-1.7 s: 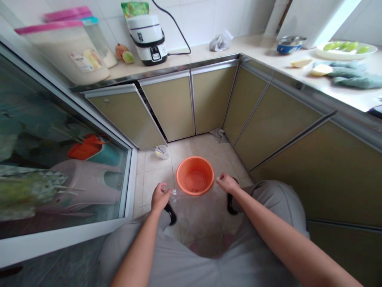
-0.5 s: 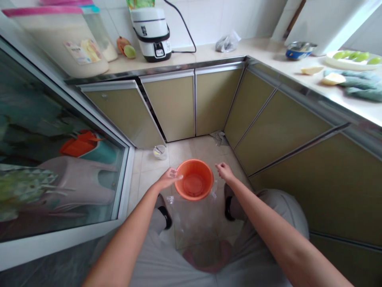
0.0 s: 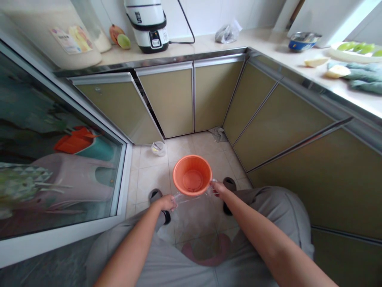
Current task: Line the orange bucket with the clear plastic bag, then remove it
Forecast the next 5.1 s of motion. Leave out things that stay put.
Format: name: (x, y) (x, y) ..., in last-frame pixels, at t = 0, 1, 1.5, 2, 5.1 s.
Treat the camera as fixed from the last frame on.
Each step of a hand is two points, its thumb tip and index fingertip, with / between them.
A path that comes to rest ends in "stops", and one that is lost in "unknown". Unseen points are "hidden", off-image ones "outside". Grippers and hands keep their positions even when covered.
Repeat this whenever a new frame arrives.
clear plastic bag: (196, 219) (198, 232) hidden (193, 177) (190, 171)
left hand: (181, 208)/(175, 208) (173, 195)/(175, 203) unknown
right hand: (211, 181)/(211, 184) (216, 172)/(215, 174) outside (216, 167)/(225, 175) (197, 185)/(196, 182)

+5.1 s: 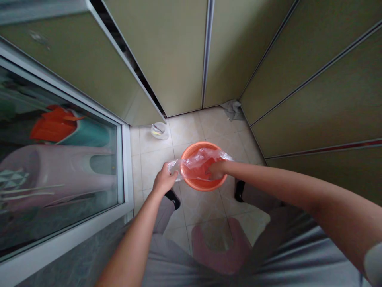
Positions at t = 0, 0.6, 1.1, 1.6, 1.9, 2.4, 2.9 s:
clear plastic bag: (201, 165) (204, 168) (206, 172) (202, 171) stops
left hand: (177, 171)/(173, 165) (178, 179)/(173, 175) (184, 177)/(185, 170) (178, 157)/(180, 159) (178, 157)/(177, 155) (178, 154)/(179, 155) (182, 152)/(181, 154)
right hand: (208, 178)/(206, 174) (229, 186)/(221, 186) (224, 170)/(225, 160) (225, 157)/(226, 150) (224, 155)/(225, 144) (220, 146)/(219, 146) (214, 143)/(213, 144)

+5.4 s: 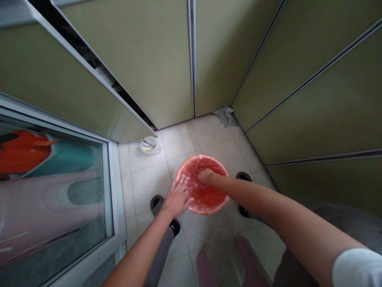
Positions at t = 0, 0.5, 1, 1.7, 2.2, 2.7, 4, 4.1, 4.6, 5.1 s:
clear plastic bag: (203, 187) (202, 187) (202, 186) (203, 187) (202, 185) (202, 186) (210, 211) (210, 211) (210, 211) (207, 199)
left hand: (192, 198)/(191, 191) (181, 178)/(185, 167) unknown
right hand: (198, 180)/(194, 178) (195, 174)/(195, 174) (195, 154)/(195, 156) (194, 161)/(192, 155) (203, 158)/(202, 158) (226, 174)/(226, 169) (297, 219)/(359, 145) (242, 173)/(252, 129) (238, 170)/(234, 170) (225, 176)/(222, 181)

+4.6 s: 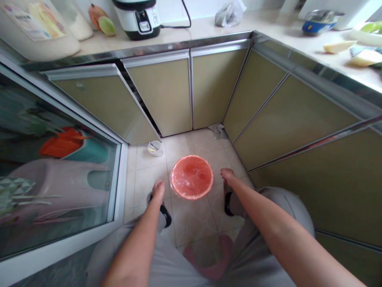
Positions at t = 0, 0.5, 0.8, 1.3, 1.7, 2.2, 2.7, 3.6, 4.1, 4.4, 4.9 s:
clear plastic bag: (192, 177) (191, 175) (192, 174) (193, 177) (193, 178) (192, 178) (204, 275) (197, 253) (198, 231) (197, 229) (199, 245)
right hand: (220, 169)/(218, 170) (212, 175)/(209, 178) (210, 173)/(209, 175) (209, 167)/(212, 170) (203, 165)/(204, 164) (211, 162)/(208, 154) (248, 212)/(241, 210) (223, 207)/(228, 207) (229, 204)/(232, 203) (227, 204)/(233, 202) (272, 189)/(256, 203)

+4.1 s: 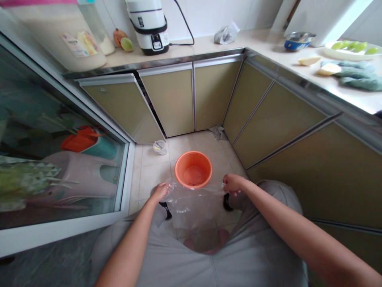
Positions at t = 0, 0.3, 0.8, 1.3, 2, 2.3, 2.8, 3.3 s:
clear plastic bag: (197, 211) (196, 212) (196, 208) (196, 208) (195, 207) (192, 213) (193, 168) (202, 144)
left hand: (170, 185)/(171, 187) (172, 193)/(167, 193) (149, 169)/(151, 184) (162, 120)/(168, 142) (174, 192)/(173, 186) (176, 213)/(168, 212) (152, 111)/(156, 118) (184, 172)/(180, 172)
right hand: (226, 192)/(228, 191) (224, 193)/(229, 191) (247, 157)/(240, 175) (208, 123)/(207, 143) (217, 186)/(214, 183) (215, 204)/(220, 201) (217, 95)/(216, 99) (206, 166)/(213, 168)

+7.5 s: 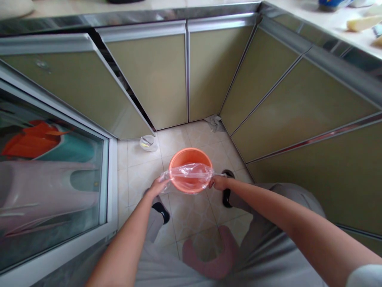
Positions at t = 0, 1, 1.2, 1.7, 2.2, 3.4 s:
left hand: (171, 178)/(169, 177) (169, 171)/(169, 171) (167, 164)/(168, 166) (167, 158)/(167, 160) (172, 160)/(172, 160) (167, 165)/(166, 164)
right hand: (217, 186)/(210, 188) (209, 163)/(206, 154) (205, 155)/(203, 146) (198, 147)/(196, 139) (193, 150)/(191, 144) (196, 143)/(196, 146)

